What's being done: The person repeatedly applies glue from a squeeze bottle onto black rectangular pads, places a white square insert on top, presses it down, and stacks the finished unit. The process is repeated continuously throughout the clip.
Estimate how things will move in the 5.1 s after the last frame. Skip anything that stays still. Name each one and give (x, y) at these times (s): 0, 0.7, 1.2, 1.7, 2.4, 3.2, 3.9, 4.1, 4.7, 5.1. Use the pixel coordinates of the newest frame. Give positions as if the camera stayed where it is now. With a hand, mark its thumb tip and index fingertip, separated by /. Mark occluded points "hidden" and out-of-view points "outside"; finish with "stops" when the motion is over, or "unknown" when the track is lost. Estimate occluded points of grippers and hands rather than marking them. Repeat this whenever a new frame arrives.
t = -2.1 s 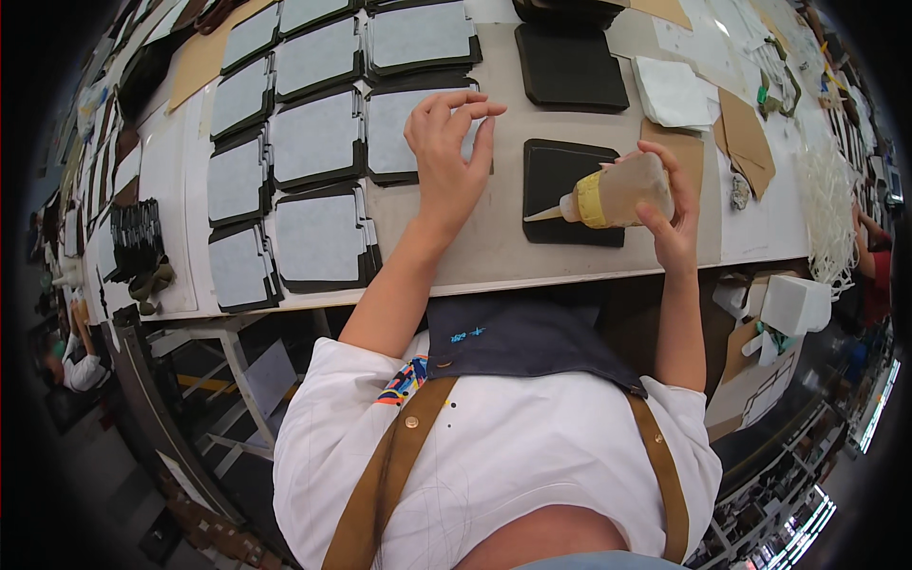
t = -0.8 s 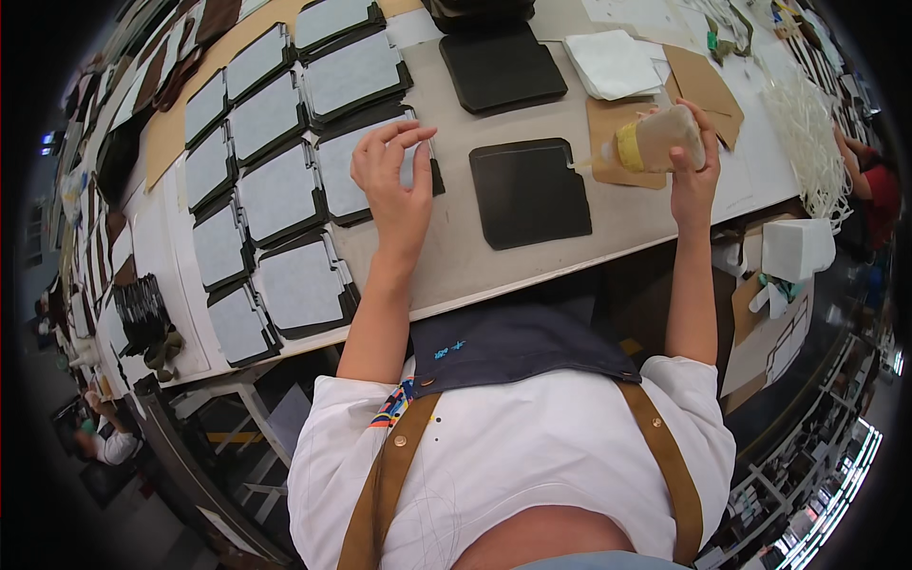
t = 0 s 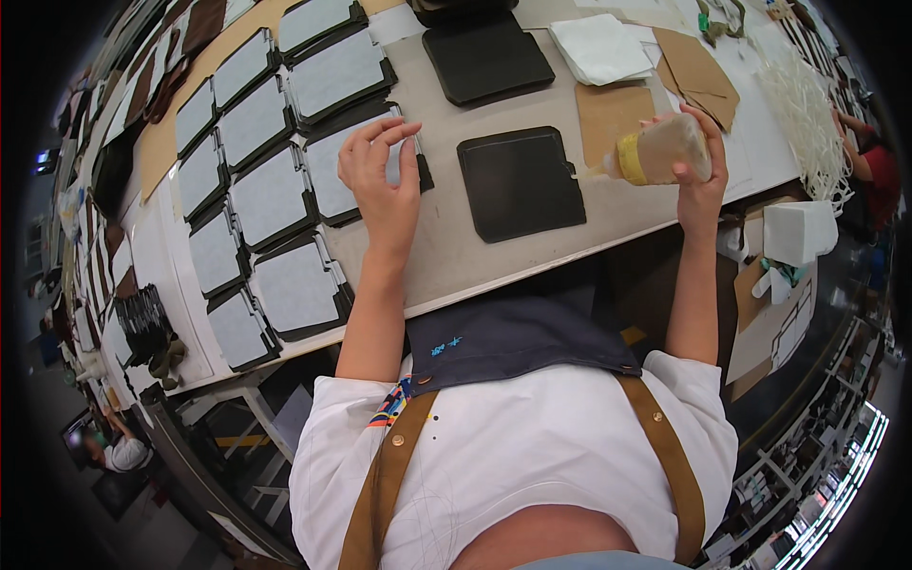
glue squeeze bottle with yellow label: (657, 152) (656, 170) (676, 247) (641, 271) (577, 262) (694, 199) stops
left hand: (412, 144)/(416, 130) (413, 142)/(417, 128) (409, 141)/(413, 127) (409, 139)/(414, 126) (410, 140)/(417, 127) (428, 144)/(433, 130) (578, 75)/(589, 63) (566, 72)/(580, 57) stops
right hand: (671, 164)/(681, 107) (673, 184)/(678, 122) (706, 267)/(713, 232) (642, 299)/(694, 264) (608, 302)/(630, 232) (575, 65)/(590, 63) (594, 52)/(599, 55) (595, 49)/(599, 52) (603, 47)/(603, 45) (593, 51)/(611, 57)

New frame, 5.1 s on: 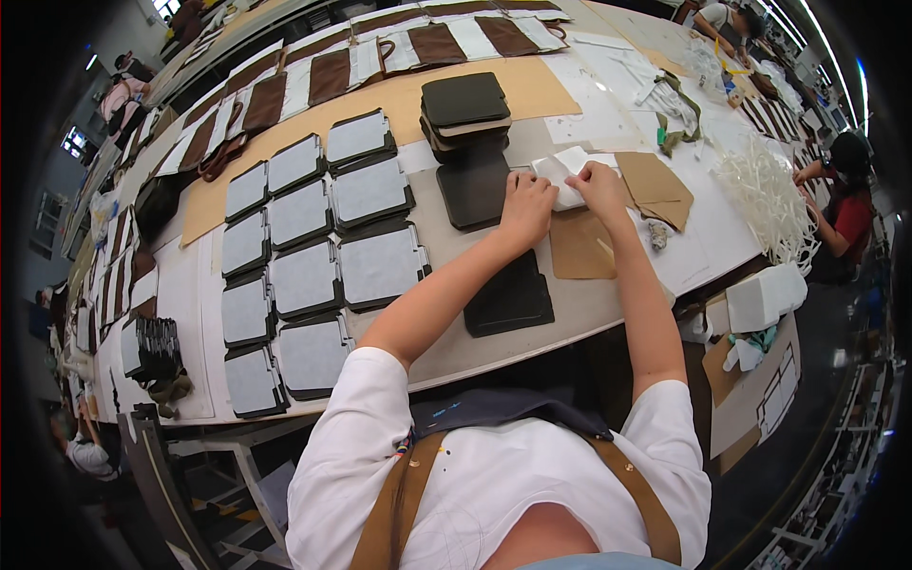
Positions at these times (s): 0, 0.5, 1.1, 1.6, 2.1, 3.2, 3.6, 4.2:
white square insert: hidden (628, 148) (593, 184) (570, 180) (575, 208) (524, 289) (505, 291) (504, 288)
white square insert: hidden (632, 148) (596, 183) (739, 187) (568, 183) stops
left hand: (542, 201)/(554, 189) (546, 206)/(558, 193) (597, 167)/(596, 172) (543, 158)/(544, 159) (549, 194)/(568, 211) (493, 300)/(476, 253) (477, 307)/(473, 280) (477, 302)/(469, 278)
right hand: (567, 181)/(581, 184) (657, 144)/(654, 154) (592, 172)/(593, 179) (765, 188)/(760, 192) (533, 258)/(539, 243) (552, 280)/(551, 279) (531, 284)/(539, 281) (529, 280)/(540, 277)

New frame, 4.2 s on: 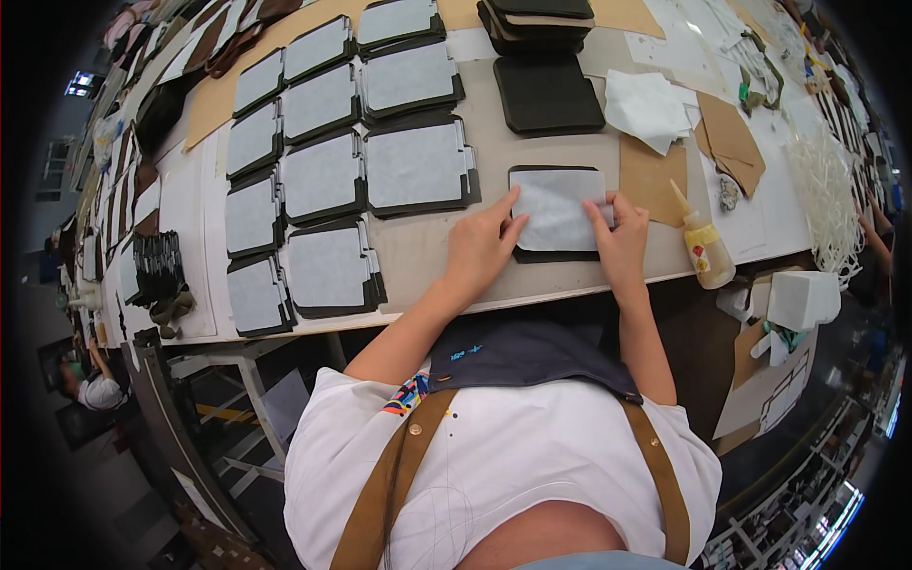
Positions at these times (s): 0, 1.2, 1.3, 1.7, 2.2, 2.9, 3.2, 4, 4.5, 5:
black rectangular pad: (557, 212) (557, 212) (557, 212) (557, 212) (557, 212) (557, 212) (556, 209) (436, 28) (401, 18) (401, 18)
white square insert: (557, 209) (554, 212) (552, 213) (555, 212) (555, 212) (555, 212) (556, 208) (436, 28) (400, 17) (400, 17)
left hand: (524, 221)/(517, 191) (520, 229)/(512, 192) (520, 230)/(512, 192) (535, 223)/(535, 170) (530, 284)/(547, 231) (493, 258)/(508, 239) (491, 250)/(498, 242) (401, 6)/(406, 14) (363, 7)/(342, 1) (448, 172)/(459, 149)
right hand: (587, 206)/(598, 205) (591, 209)/(596, 193) (591, 209)/(597, 192) (569, 218)/(590, 169) (549, 305)/(566, 235) (576, 266)/(573, 264) (578, 258)/(573, 253) (603, 246)/(608, 233) (611, 251)/(617, 235) (709, 261)/(724, 254)

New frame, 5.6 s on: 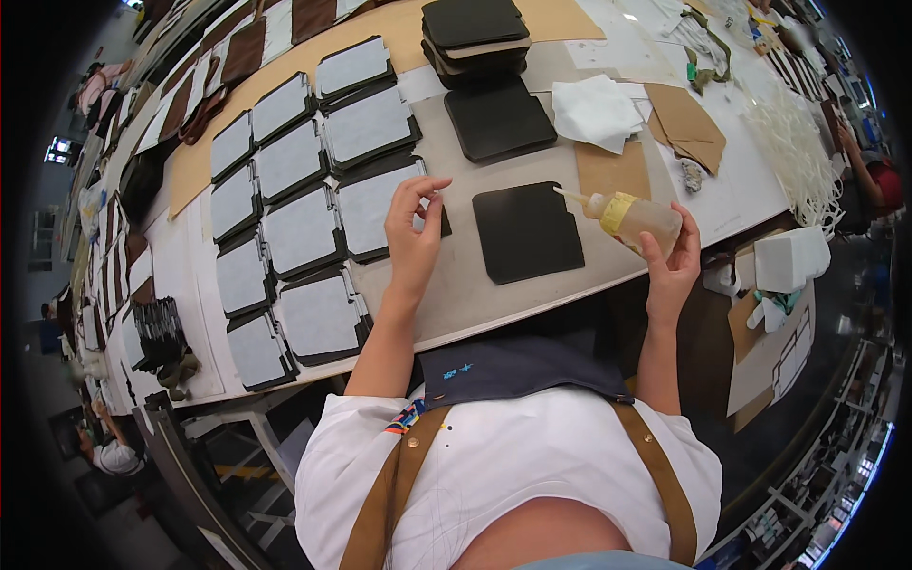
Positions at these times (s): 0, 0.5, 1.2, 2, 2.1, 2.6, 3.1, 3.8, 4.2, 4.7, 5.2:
glue squeeze bottle with yellow label: (636, 222) (632, 221) (629, 223) (586, 228) (576, 228) (565, 197) (551, 174) (556, 217) (651, 174) (635, 163) (634, 174)
right hand: (641, 235)/(675, 204) (634, 232)/(667, 205) (631, 232)/(663, 206) (585, 243)/(620, 206) (574, 243)/(609, 205) (575, 214)/(606, 161) (563, 186)/(571, 130) (574, 229)/(567, 170) (694, 169)/(652, 143) (649, 165)/(658, 131) (647, 174)/(658, 135)

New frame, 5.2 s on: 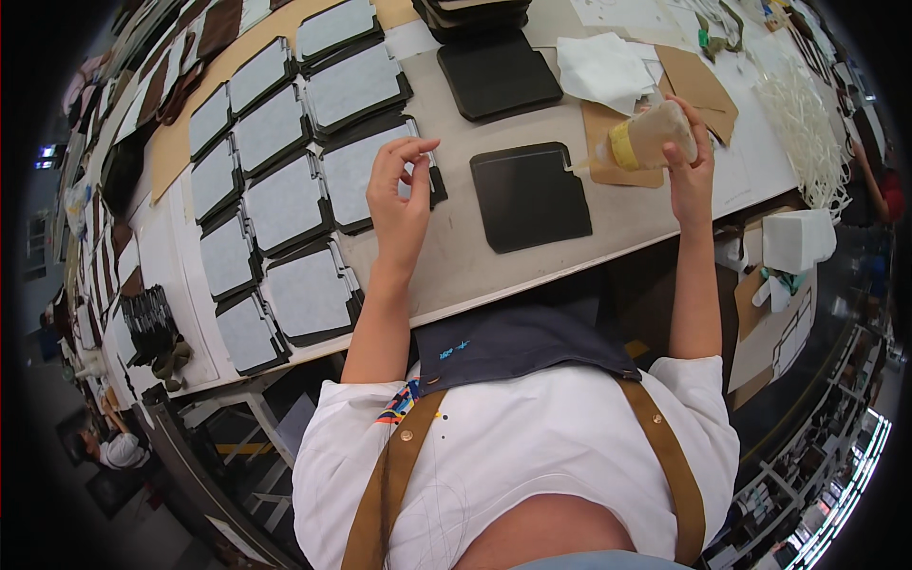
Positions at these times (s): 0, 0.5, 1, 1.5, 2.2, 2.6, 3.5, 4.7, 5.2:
glue squeeze bottle with yellow label: (648, 140) (656, 154) (662, 171) (657, 172) (668, 264) (649, 276) (604, 261) (693, 214) (693, 214)
white square insert: (604, 71) (604, 71) (604, 71) (604, 71) (604, 71) (604, 71) (604, 71) (610, 64) (495, 176)
left hand: (424, 158)/(435, 146) (425, 159)/(436, 146) (426, 160)/(436, 146) (428, 159)/(436, 145) (424, 159)/(435, 146) (427, 157)/(438, 146) (429, 158)/(440, 145) (468, 167)/(482, 145) (454, 164)/(491, 153)
right hand: (663, 141)/(674, 99) (669, 159)/(681, 113) (675, 180)/(684, 131) (672, 181)/(677, 130) (693, 281)/(707, 254) (655, 297)/(697, 271) (634, 299)/(653, 244) (616, 89)/(608, 49) (553, 210)/(576, 146)

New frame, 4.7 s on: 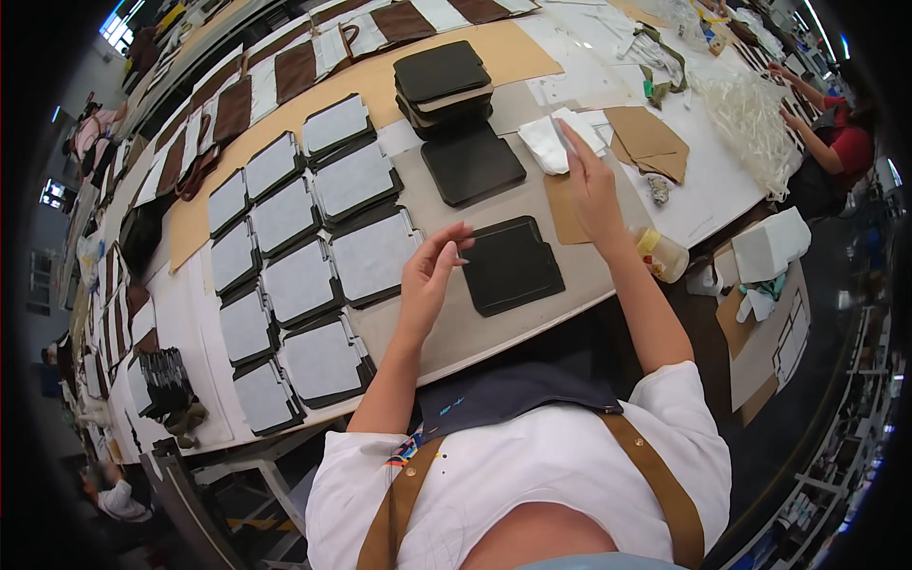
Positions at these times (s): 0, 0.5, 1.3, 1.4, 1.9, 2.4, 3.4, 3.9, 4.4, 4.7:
white square insert: (559, 140) (475, 249) (515, 266) (514, 264) (508, 262) stops
left hand: (453, 245)/(463, 226) (441, 242)/(471, 231) (486, 282)/(461, 239) (485, 283)/(474, 250) (482, 279)/(474, 256) (484, 280)/(474, 257) (467, 284)/(459, 253) (481, 291)/(461, 246) (432, 307)/(443, 254) (447, 301)/(453, 255)
right hand: (567, 160)/(557, 127) (524, 270)/(536, 215) (549, 252)/(554, 254) (546, 249)/(554, 250) (542, 247)/(549, 247) (541, 247)/(547, 241) (542, 250)/(550, 219) (524, 288)/(542, 221) (480, 343)/(483, 267) (468, 357)/(468, 286)

